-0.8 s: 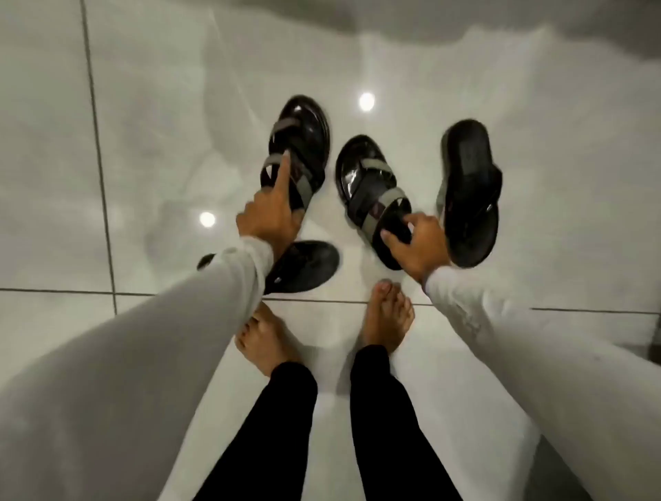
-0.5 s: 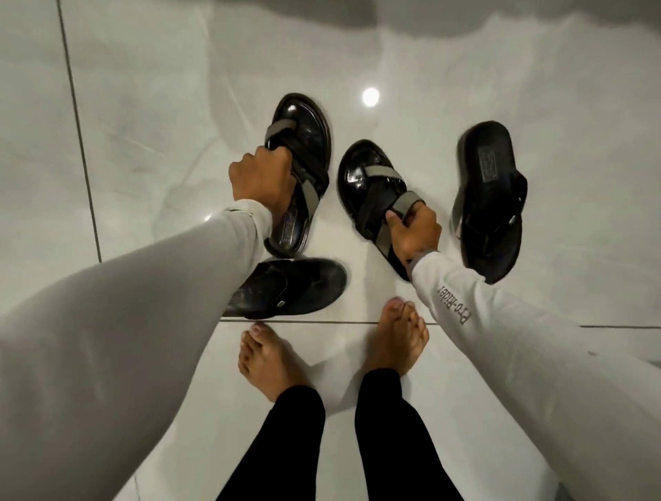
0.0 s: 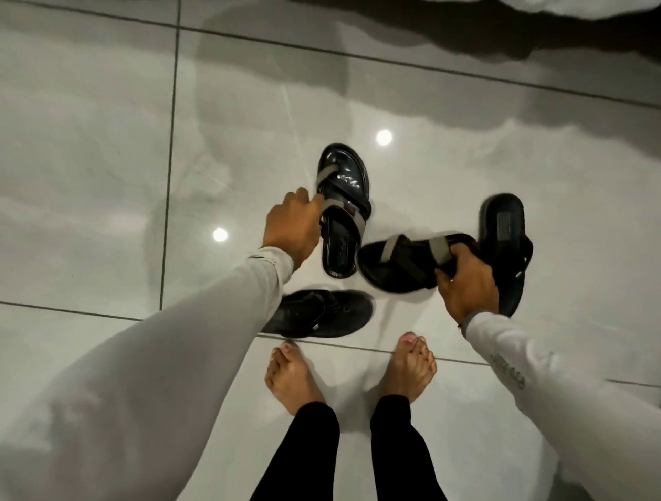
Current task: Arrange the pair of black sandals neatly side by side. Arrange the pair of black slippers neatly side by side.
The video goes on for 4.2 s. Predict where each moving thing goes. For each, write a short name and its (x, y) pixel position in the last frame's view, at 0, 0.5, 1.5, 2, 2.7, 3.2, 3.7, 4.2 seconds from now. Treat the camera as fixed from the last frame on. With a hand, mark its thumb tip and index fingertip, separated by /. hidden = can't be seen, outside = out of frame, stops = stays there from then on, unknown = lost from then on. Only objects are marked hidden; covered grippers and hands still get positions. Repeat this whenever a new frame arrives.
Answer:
black sandal with grey straps: (343, 210) (310, 198) (229, 197) (239, 131) stops
black sandal with grey straps: (421, 262) (410, 234) (267, 206) (280, 138) (292, 141) stops
black flip-flop slipper: (310, 314) (310, 314) (310, 314) (310, 314) (310, 301) (429, 212) (475, 155) (489, 153)
black flip-flop slipper: (505, 253) (505, 253) (505, 253) (505, 253) (501, 253) (516, 214) (528, 166) (546, 157)
left hand: (313, 223)/(315, 199) (298, 195)/(295, 191) (225, 195)/(222, 192) (232, 128)/(234, 123) (350, 304)/(332, 301) (447, 247)/(448, 218) (472, 194)/(477, 175) (408, 221)/(427, 182)
right hand: (439, 272)/(448, 254) (427, 251)/(420, 232) (275, 212)/(270, 202) (303, 145)/(287, 114) (493, 283)/(509, 259) (515, 236)/(521, 233) (527, 189)/(531, 187) (511, 225)/(523, 194)

